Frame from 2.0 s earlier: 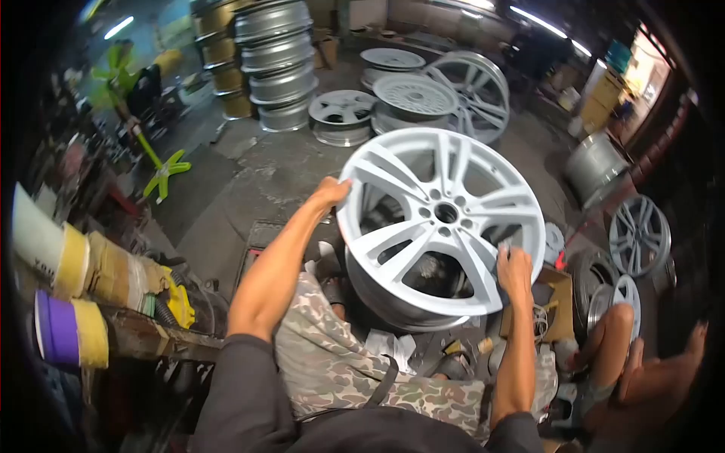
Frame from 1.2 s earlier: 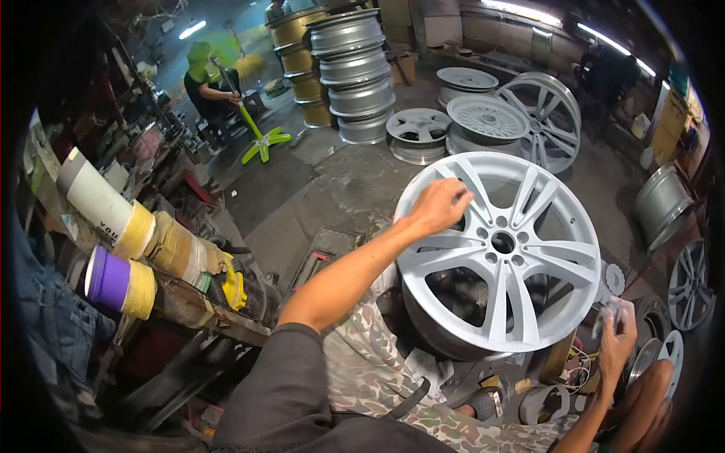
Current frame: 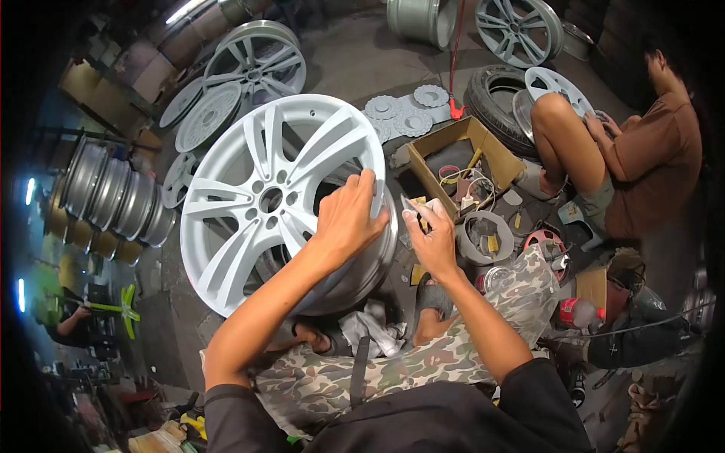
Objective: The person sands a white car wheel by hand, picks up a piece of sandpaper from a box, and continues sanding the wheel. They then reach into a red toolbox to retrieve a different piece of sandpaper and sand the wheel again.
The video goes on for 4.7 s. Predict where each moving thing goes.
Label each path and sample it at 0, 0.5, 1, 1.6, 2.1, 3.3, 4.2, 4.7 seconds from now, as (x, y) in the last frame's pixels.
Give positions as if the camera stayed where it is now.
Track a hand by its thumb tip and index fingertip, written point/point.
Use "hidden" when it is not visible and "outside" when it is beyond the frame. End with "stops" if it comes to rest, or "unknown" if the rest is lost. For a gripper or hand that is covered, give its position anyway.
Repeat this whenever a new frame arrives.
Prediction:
folded grey sandpaper piece: (416, 211) (446, 203) (400, 272) hidden hidden hidden hidden (468, 153)
dark sandpaper piece: hidden hidden hidden hidden hidden (465, 194) (464, 188) (472, 154)
left hand: (387, 208)/(368, 190) (365, 174)/(345, 187) (352, 192)/(331, 224) (352, 195)/(330, 220) (354, 197)/(331, 221) (348, 201)/(332, 223) (352, 200)/(340, 219) (348, 196)/(334, 213)
right hand: (409, 215)/(411, 201) (440, 205)/(442, 205) (393, 280)/(401, 274) (403, 276)/(404, 265) (415, 243)/(419, 239) (472, 204)/(474, 199) (464, 193)/(471, 190) (457, 158)/(461, 165)

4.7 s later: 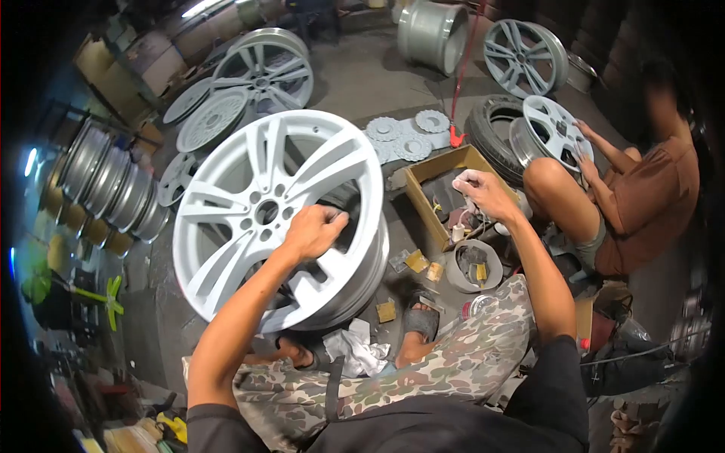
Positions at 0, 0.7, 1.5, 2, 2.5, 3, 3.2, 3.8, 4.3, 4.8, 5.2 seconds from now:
folded grey sandpaper piece: (464, 183) (400, 196) (406, 188) (409, 184) (425, 184) (427, 186) (446, 186) (453, 201) (449, 206) stops
dark sandpaper piece: (469, 185) (368, 189) (348, 204) (369, 209) hidden hidden hidden hidden hidden hidden hidden
left hand: (344, 217)/(329, 233) (353, 204)/(332, 178) (334, 205)/(344, 208) (372, 228)/(378, 204) (360, 261)/(353, 256) (375, 234)/(372, 231) (362, 253)/(359, 251) (353, 260)/(354, 258) (369, 220)/(367, 221) (365, 250)/(363, 250) (389, 224)/(374, 220)
right hand: (454, 187)/(457, 195) (382, 197)/(385, 192) (361, 215)/(357, 213) (423, 170)/(415, 173) (419, 191)/(425, 193) (431, 187)/(438, 190) (444, 182)/(448, 187) (450, 199)/(455, 206) (445, 206)/(450, 210) (450, 213)/(452, 215) (441, 209)/(447, 213)

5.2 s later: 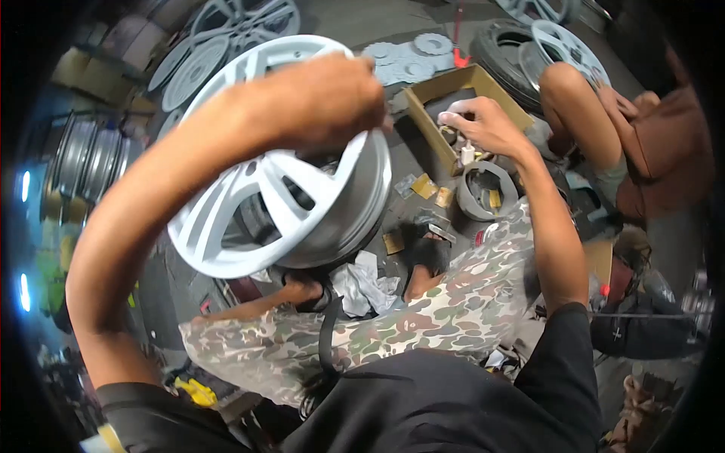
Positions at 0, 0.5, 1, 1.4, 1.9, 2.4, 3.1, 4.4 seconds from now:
white five double-spoke car wheel: (270, 165) (270, 165) (270, 165) (270, 165) (270, 165) (270, 165) (270, 165) (250, 153)
folded grey sandpaper piece: (451, 117) (374, 47) (306, 158) (338, 150) (372, 142) (401, 137) hidden (382, 130)
left hand: (373, 126)/(355, 124) outside/(268, 15) (252, 160)/(255, 167) (196, 169)/(207, 171) (168, 170)/(184, 179) (154, 167)/(171, 166) (161, 169)/(177, 176) (327, 113)/(321, 151)
right hand: (444, 117)/(451, 123) (377, 55)/(357, 41) (296, 157)/(298, 153) (332, 142)/(338, 147) (317, 156)/(319, 144) (405, 123)/(400, 130) (401, 211)/(417, 212) (378, 117)/(377, 123)

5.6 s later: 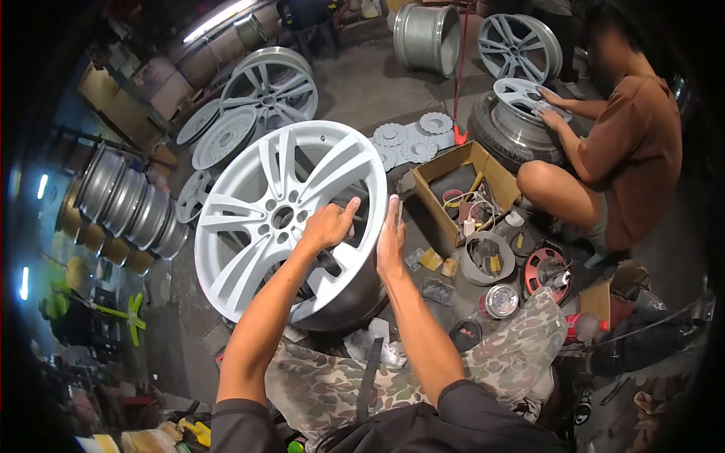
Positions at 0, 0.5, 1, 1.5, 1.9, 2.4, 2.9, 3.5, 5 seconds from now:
folded grey sandpaper piece: (399, 212) (394, 232) (398, 211) (385, 237) (388, 223) (391, 221) (389, 220) (391, 216) (404, 209)
left hand: (357, 201)/(348, 238) (355, 199)/(345, 232) (355, 201)/(348, 235) (357, 196)/(347, 231) (351, 196)/(343, 231) (356, 195)/(345, 229) (356, 197)/(346, 229) (359, 203)/(346, 229) (356, 206)/(349, 223)
right hand: (392, 201)/(375, 205) (392, 215)/(382, 209) (393, 205)/(391, 203) (376, 227)/(374, 219) (388, 214)/(384, 207) (395, 209)/(377, 214) (390, 210)/(372, 215) (391, 207)/(375, 213) (387, 205)/(397, 214)

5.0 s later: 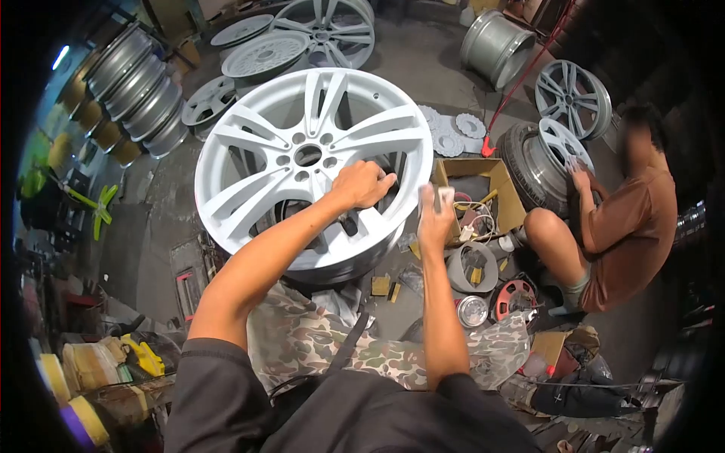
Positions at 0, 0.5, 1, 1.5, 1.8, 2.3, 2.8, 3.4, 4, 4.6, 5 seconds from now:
white five double-spoke car wheel: (312, 168) (314, 167) (318, 167) (324, 164) (326, 164) (332, 165) (349, 167) (345, 169) (333, 165) (328, 165) (326, 166)
folded grey sandpaper piece: (437, 198) (425, 215) (433, 191) (419, 211) (412, 217) (413, 251) (396, 259) (437, 241) (424, 220) stops
left hand: (393, 176)/(376, 188) (394, 175)/(378, 186) (395, 177)/(375, 191) (395, 179)/(374, 193) (397, 180)/(374, 193) (396, 173)/(374, 194) (417, 206)/(395, 182) (412, 186)/(383, 188) (401, 171)/(379, 195) stops
right hand: (425, 188)/(428, 199) (430, 201)/(412, 195) (434, 182)/(414, 181) (429, 195)/(409, 189) (423, 205)/(401, 196) (413, 240)/(399, 250) (385, 257)/(391, 259) (429, 239)/(428, 230) (418, 215)/(424, 203) stops

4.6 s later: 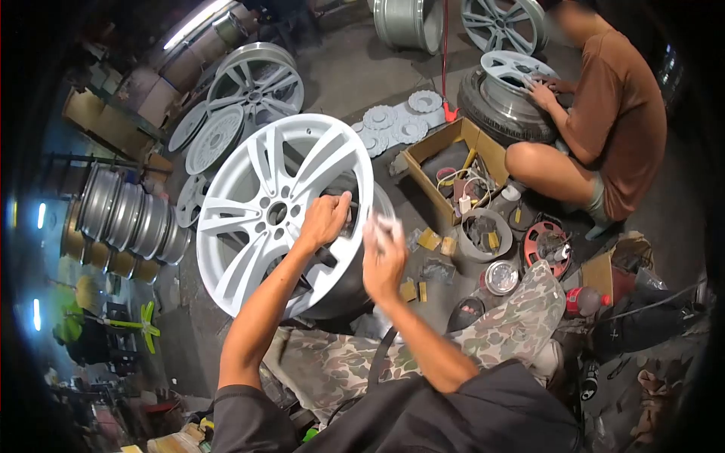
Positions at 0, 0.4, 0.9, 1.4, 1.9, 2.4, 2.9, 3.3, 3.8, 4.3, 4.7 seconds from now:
folded grey sandpaper piece: (381, 223) (379, 225) (375, 230) (376, 214) (384, 204) (383, 223) (381, 233) (386, 208) (380, 220) (376, 222) (378, 195)
right hand: (367, 229)/(372, 215) (368, 228)/(371, 213) (365, 239)/(366, 220) (364, 226)/(366, 206) (371, 213)/(373, 198) (374, 223)/(376, 207) (375, 225)/(374, 213) (375, 210)/(377, 196) (366, 233)/(366, 215) (369, 238)/(365, 217) (372, 210)/(370, 196)

